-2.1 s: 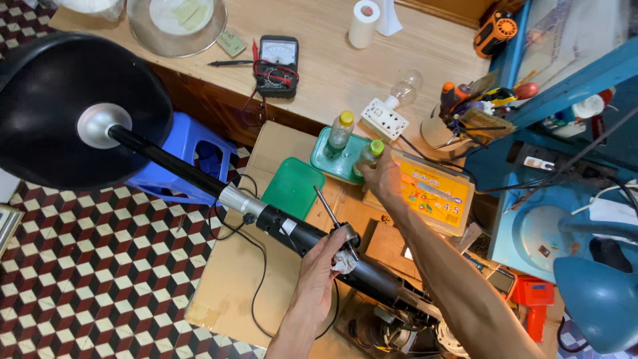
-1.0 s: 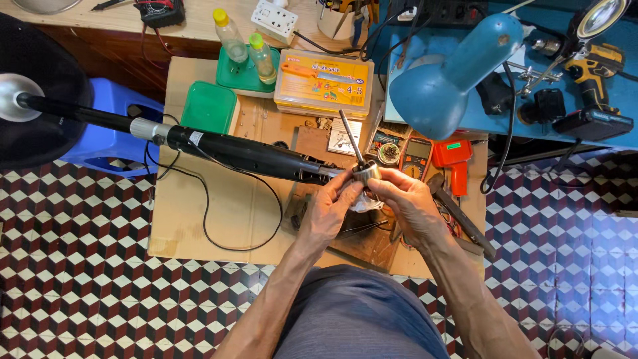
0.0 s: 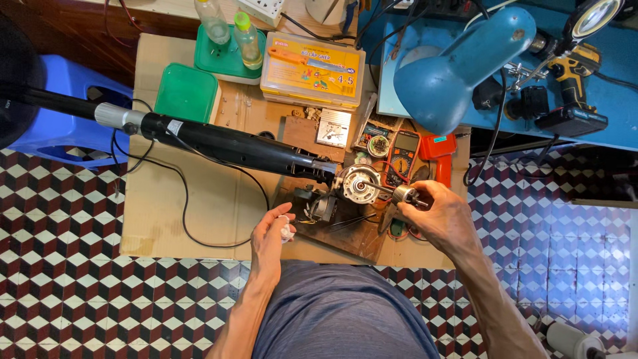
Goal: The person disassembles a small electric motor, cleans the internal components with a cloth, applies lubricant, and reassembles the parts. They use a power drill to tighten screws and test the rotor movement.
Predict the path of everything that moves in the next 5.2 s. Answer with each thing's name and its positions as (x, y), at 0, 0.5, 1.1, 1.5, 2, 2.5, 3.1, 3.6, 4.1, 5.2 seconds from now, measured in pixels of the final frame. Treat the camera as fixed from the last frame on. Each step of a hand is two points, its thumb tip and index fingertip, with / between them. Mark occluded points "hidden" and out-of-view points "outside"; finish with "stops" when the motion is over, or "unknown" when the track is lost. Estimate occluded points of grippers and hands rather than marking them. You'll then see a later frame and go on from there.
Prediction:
metal motor rotor with shaft: (404, 195) (400, 196) (397, 191) (393, 189) (367, 186) (372, 181) stops
crumpled white cleaning cloth: (286, 230) (297, 241) (294, 239) (290, 242) (289, 241) (318, 233) hidden hidden hidden hidden
left hand: (284, 219)/(290, 208) (298, 225)/(308, 219) (296, 223)/(304, 215) (292, 224)/(299, 216) (291, 225)/(298, 215) (318, 216)/(330, 210) (352, 195)/(346, 196) (346, 206)/(337, 199) (321, 179)/(320, 159) (344, 180)/(345, 174)
right hand: (403, 207)/(415, 187) (397, 206)/(410, 189) (392, 198)/(404, 185) (386, 197)/(398, 181) (367, 189)/(371, 176) (368, 186)/(374, 175) (365, 183)/(376, 172) (364, 185)/(378, 171) (372, 186)/(378, 166) (366, 188)/(375, 170)

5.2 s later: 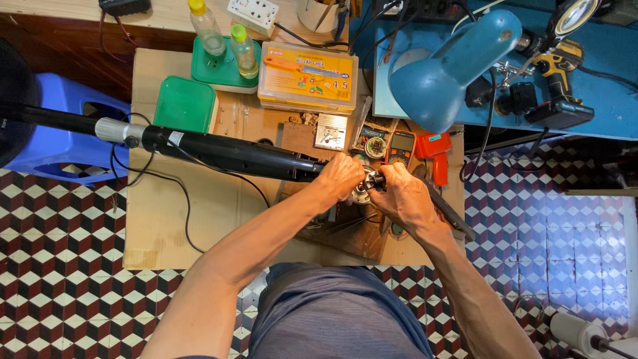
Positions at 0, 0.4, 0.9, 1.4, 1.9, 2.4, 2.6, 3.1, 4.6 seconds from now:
left hand: (347, 183)/(348, 176) (342, 181)/(345, 174) (349, 199)/(344, 177) (346, 186)/(348, 170) (348, 199)/(343, 172) (347, 201)/(343, 174) (347, 202)/(341, 175) (343, 175)/(341, 169) (330, 228)/(329, 219)
right hand: (371, 189)/(380, 172) (371, 189)/(381, 172) (370, 187)/(380, 170) (370, 188)/(375, 171) (365, 190)/(382, 177) (381, 205)/(400, 176) (394, 220)/(415, 192) (386, 228)/(407, 202) (367, 232)/(368, 227)

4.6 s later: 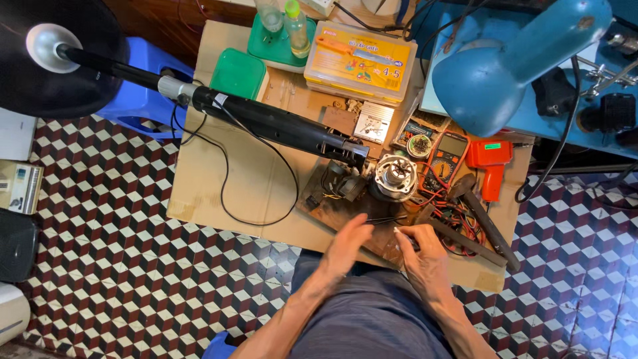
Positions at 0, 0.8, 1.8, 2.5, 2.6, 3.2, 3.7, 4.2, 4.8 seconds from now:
motor stator with rear housing and gearbox: (345, 184) (345, 184) (347, 199) (351, 213) (350, 219) (376, 218) (390, 210) (373, 192) (397, 208)
left hand: (361, 224)/(363, 215) (333, 219)/(332, 216) (342, 184)/(345, 185) (337, 197)/(339, 213) (330, 203)/(336, 219) (354, 231)/(379, 186) (375, 225)/(396, 179) (383, 222)/(374, 167) (370, 233)/(347, 180)
right hand: (397, 235)/(400, 229) (377, 229)/(384, 216) (367, 202)/(363, 202) (374, 215)/(363, 211) (373, 218)/(363, 215) (404, 209)/(389, 219) (414, 186)/(403, 214) (425, 200)/(411, 194) (382, 226)/(412, 180)

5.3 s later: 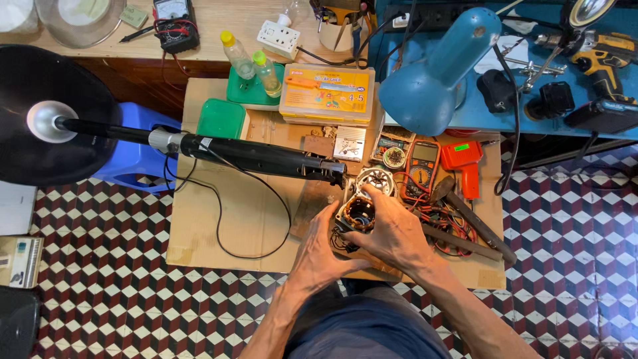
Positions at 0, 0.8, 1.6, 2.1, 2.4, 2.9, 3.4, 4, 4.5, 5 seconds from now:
crumpled white cleaning cloth: (401, 229) (401, 229) (401, 229) (401, 229) (401, 225) (405, 215) (416, 201) (415, 180) (390, 183) (390, 183)
motor stator with rear housing and gearbox: (356, 217) (337, 214) (337, 232) (351, 213) (350, 211) (350, 214) (354, 207) (346, 214) (322, 235) (322, 241)
yellow and black cordless drill: (598, 62) (598, 62) (598, 62) (598, 62) (598, 62) (598, 62) (598, 62) (598, 62) (598, 62) (577, 83)
left hand: (366, 266)/(334, 201) (343, 230)/(330, 199) (319, 206)/(322, 200) (325, 206)/(332, 200) (329, 200)/(332, 197) (331, 201)/(336, 200) (333, 194)/(339, 192) (325, 209)/(330, 201) (303, 217)/(308, 213) (296, 230)/(303, 228)
right hand: (348, 237)/(366, 184) (317, 223)/(333, 179) (597, 140)/(593, 139) (591, 124)/(551, 123) (411, 227)/(410, 217) (404, 219)/(408, 221) (425, 188)/(416, 195) (412, 183)/(412, 178) (612, 109)/(618, 106) (558, 113)/(577, 111)

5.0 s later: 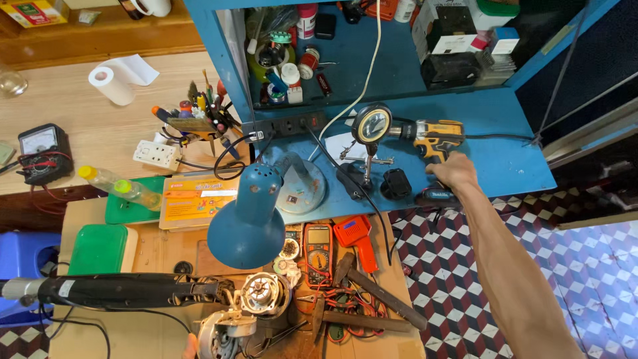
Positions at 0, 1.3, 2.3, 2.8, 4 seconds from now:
motor stator with rear housing and gearbox: (223, 335) (203, 320) (206, 321) (209, 319) (211, 323)
yellow and black cordless drill: (437, 142) (277, 334) (274, 329) (277, 330) outside
left hand: (188, 332)/(204, 323) (173, 311)/(210, 299) (175, 312)/(212, 300) (179, 310)/(214, 299) (178, 316)/(216, 300)
right hand: (427, 171)/(446, 164) outside/(284, 331) (273, 356)/(281, 326) outside/(288, 332) outside

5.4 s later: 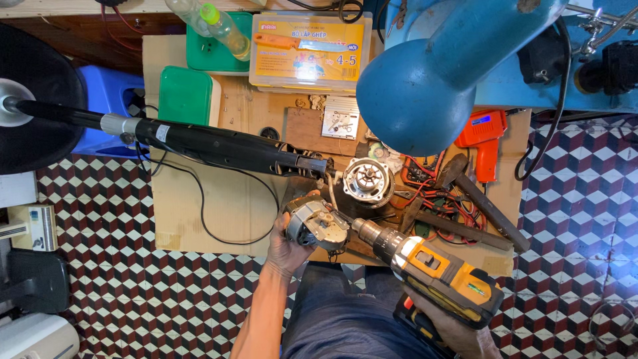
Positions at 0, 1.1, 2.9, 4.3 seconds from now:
motor stator with rear housing and gearbox: (316, 223) (330, 221) stops
yellow and black cordless drill: (437, 274) (451, 259) outside outside
left hand: (281, 217)/(314, 195) (304, 220)/(320, 197) (308, 233)/(320, 205) (312, 234)/(326, 198)
right hand: (418, 293)/(416, 274) (430, 273)/(423, 262) unknown

